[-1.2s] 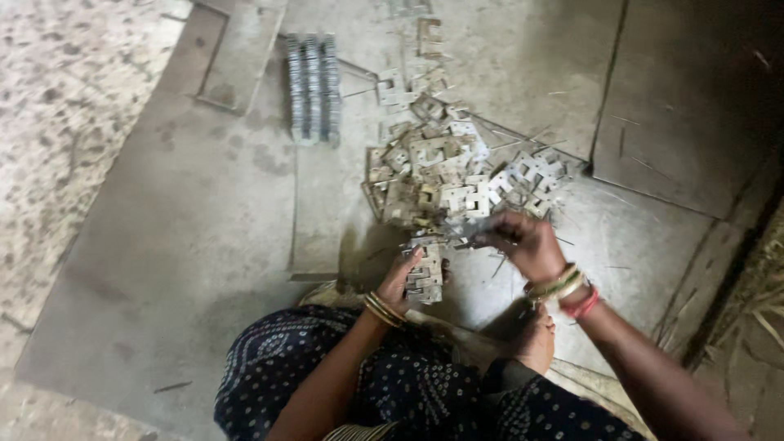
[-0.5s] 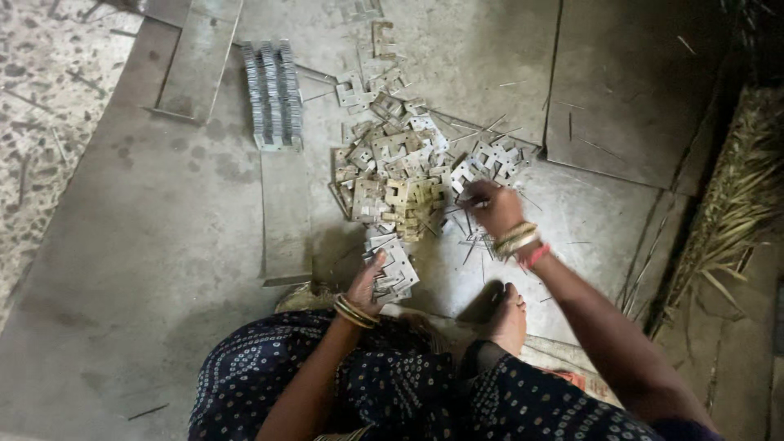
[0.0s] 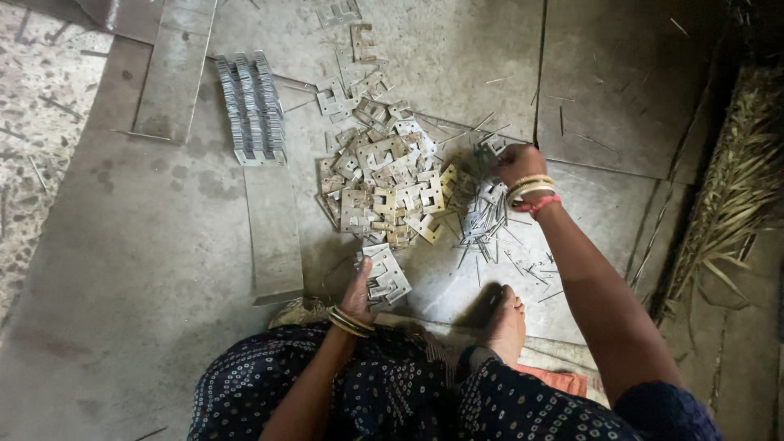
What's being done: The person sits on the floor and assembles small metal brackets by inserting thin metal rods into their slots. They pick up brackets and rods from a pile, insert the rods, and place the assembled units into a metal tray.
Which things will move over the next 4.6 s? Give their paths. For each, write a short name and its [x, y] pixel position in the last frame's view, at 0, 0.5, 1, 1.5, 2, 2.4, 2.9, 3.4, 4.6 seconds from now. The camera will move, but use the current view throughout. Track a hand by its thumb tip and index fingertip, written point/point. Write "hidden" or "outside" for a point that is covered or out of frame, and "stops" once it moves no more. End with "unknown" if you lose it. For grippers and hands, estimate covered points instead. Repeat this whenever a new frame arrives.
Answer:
slotted metal bracket: [489, 152] [477, 192] [518, 202] [451, 212] [473, 185] [470, 192] [508, 167] [496, 117] [469, 173]
left hand: [368, 259]/[382, 257] [377, 262]/[382, 253] [372, 258]/[387, 253] [386, 277]/[390, 259] [376, 260]/[389, 256] [386, 285]/[395, 259] [380, 283]/[394, 271] [383, 289]/[390, 276] [386, 277]/[392, 249]
right hand: [485, 160]/[491, 153] [465, 200]/[481, 192] [514, 206]/[526, 201] [452, 213]/[456, 203] [488, 187]/[482, 176] [480, 196]/[480, 187] [495, 171]/[525, 162] [503, 111]/[495, 106] [470, 183]/[462, 162]

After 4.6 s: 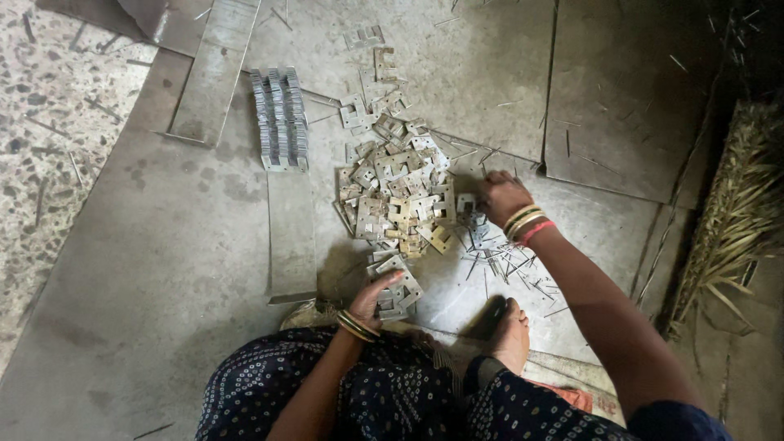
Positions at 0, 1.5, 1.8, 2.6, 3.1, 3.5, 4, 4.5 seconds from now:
stack of metal brackets: [394, 285] [399, 295] [407, 283] [408, 283] [394, 290] [388, 294] [387, 303] [389, 301]
slotted metal bracket: [478, 191] [503, 193] [512, 213] [484, 212] [495, 207] [494, 216] [494, 161] [507, 210]
left hand: [394, 288]/[400, 262] [393, 279]/[403, 274] [403, 280]/[401, 260] [404, 306]/[411, 282] [387, 285]/[395, 276] [379, 282]/[389, 277] [375, 292]/[386, 291] [377, 290]/[388, 290]
right hand: [478, 201]/[471, 181] [524, 194]/[504, 186] [524, 225]/[519, 215] [497, 214]/[478, 200] [500, 219]/[486, 204] [496, 233]/[489, 210] [494, 163]/[500, 154] [517, 208]/[503, 202]

